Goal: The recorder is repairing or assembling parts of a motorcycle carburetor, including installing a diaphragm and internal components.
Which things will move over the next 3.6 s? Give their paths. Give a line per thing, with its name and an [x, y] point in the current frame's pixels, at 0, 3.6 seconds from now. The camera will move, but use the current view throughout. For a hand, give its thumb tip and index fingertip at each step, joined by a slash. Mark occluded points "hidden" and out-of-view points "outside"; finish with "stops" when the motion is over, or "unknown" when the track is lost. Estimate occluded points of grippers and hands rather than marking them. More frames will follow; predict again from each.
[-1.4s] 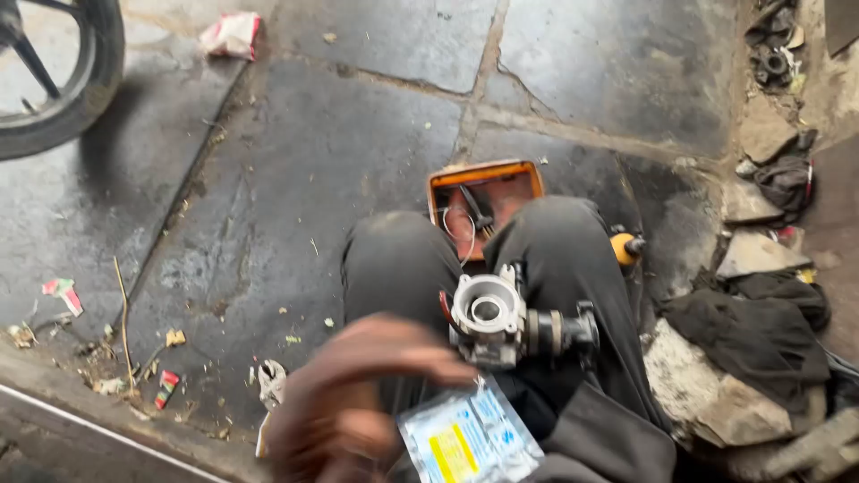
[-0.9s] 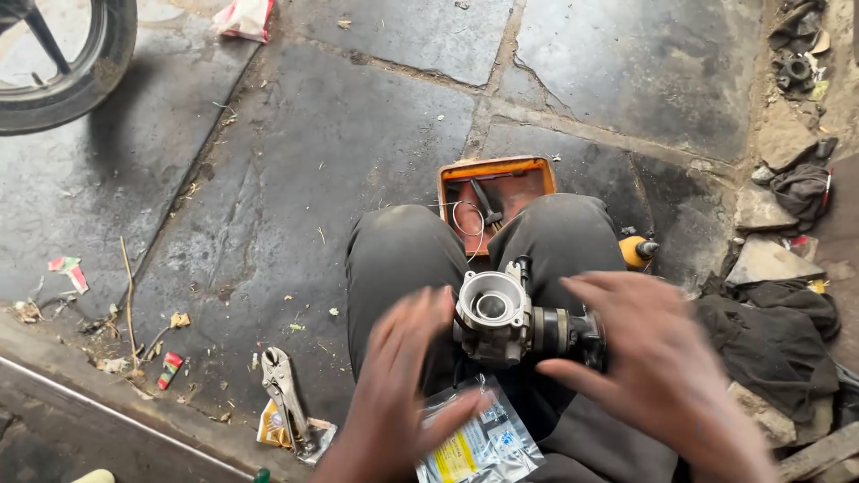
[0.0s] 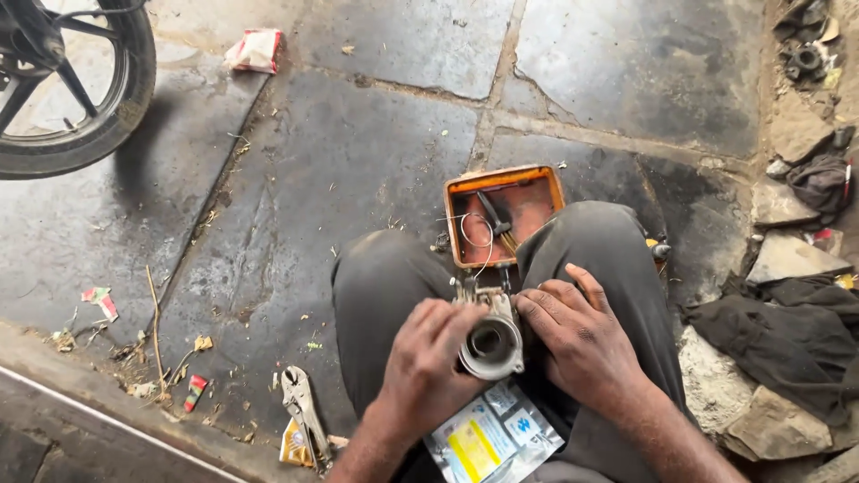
metal carburetor body: [491, 341] [476, 312]
plastic packet with yellow label: [491, 435] [550, 416]
left hand: [493, 362]/[482, 309] [521, 393]/[512, 381]
right hand: [546, 334]/[521, 299] [775, 461]/[794, 390]

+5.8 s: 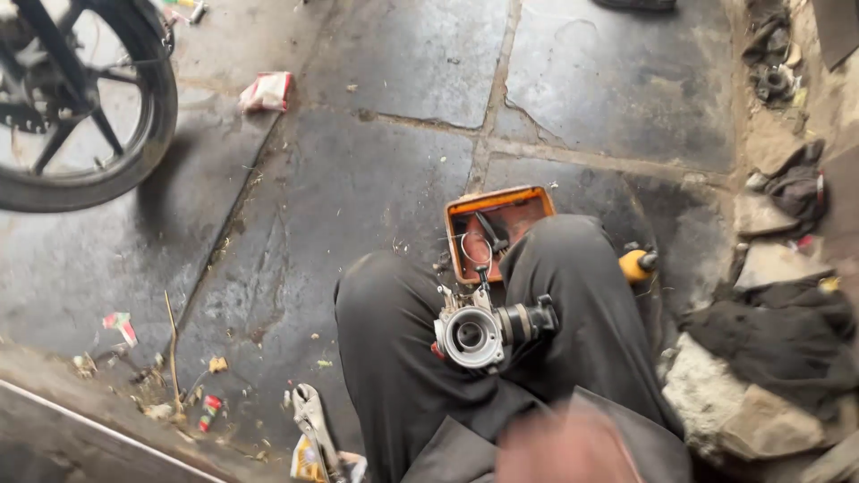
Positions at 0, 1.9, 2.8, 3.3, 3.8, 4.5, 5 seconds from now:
plastic packet with yellow label: hidden hidden [597, 393] [608, 371] [582, 390] hidden hidden

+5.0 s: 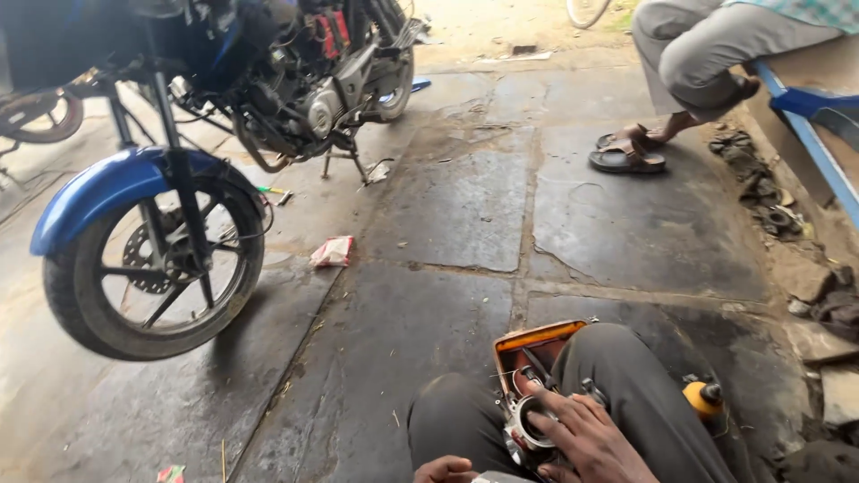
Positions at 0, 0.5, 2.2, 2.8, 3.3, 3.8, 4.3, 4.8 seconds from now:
plastic packet with yellow label: hidden outside [613, 455] [579, 469] [585, 481] [558, 478] [579, 436] [518, 454]
right hand: [543, 455]/[534, 414] outside/[556, 465] [673, 460]/[669, 439] outside/[632, 466] outside outside outside/[574, 481] outside/[627, 397]

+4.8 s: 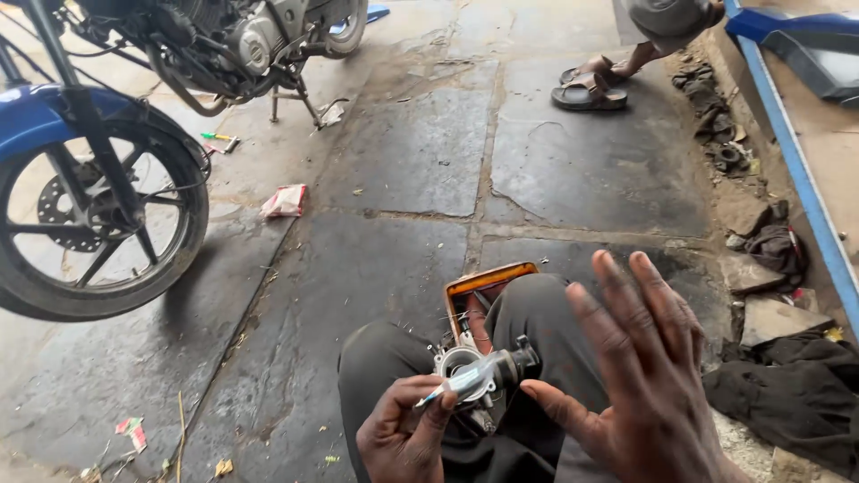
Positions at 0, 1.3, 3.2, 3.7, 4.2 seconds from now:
plastic packet with yellow label: [463, 382] [549, 396] hidden hidden [513, 421]
left hand: [449, 393]/[443, 390] [517, 384]/[512, 360] unknown
right hand: [519, 410]/[551, 321] [582, 384]/[574, 364] unknown

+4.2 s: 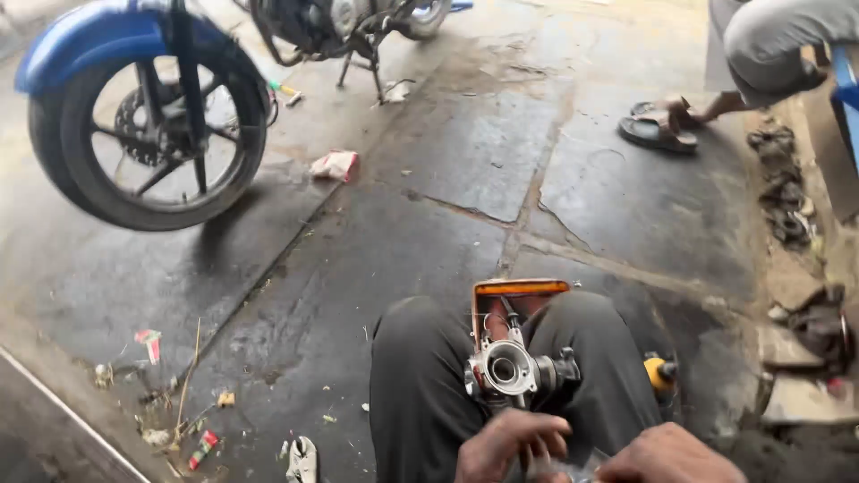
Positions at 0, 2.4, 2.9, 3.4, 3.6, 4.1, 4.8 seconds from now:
plastic packet with yellow label: [564, 470] hidden [685, 466] [592, 415] [608, 405] [603, 373] [598, 356]
right hand: [611, 465]/[619, 426] [616, 434]/[608, 431] [681, 426]/[674, 418] [632, 404]/[636, 412] [633, 408]/[644, 406] [607, 362]/[622, 377] [613, 364]/[610, 351]

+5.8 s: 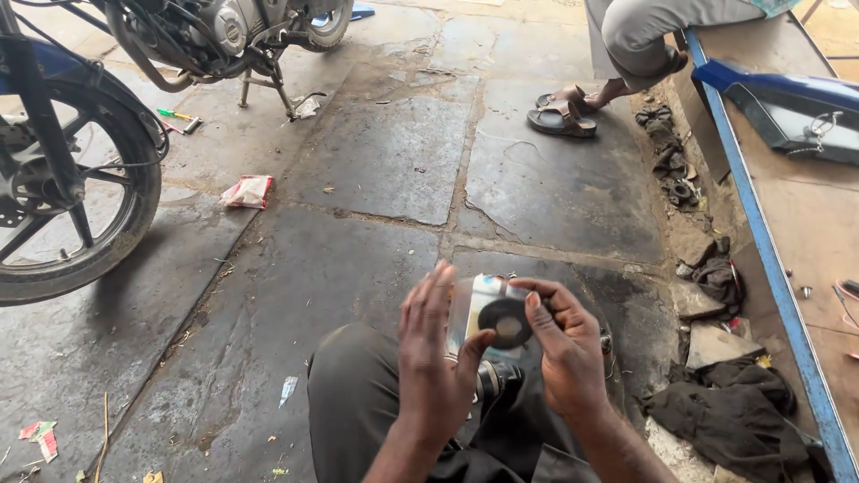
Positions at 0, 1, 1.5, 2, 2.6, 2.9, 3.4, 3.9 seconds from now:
plastic packet with yellow label: [491, 319] [482, 290] [475, 291] [489, 283] [490, 295] [487, 287] [448, 285] [442, 275]
black rubber diaphragm: [506, 323] [474, 274] [474, 282] [486, 283] [501, 284] [506, 276] [543, 255] [542, 283]
left hand: [492, 329]/[447, 272] [465, 288]/[468, 283] [460, 297]/[462, 287] [467, 295]/[467, 290] [460, 290]/[471, 287] [452, 290]/[463, 282] [418, 294]/[430, 286] [411, 289]/[420, 280]
right hand: [533, 297]/[514, 286] [530, 292]/[543, 266] [513, 288]/[513, 278] [522, 281]/[517, 257] [525, 277]/[515, 263] [535, 271]/[528, 258] [567, 263]/[566, 260] [572, 286]/[572, 288]

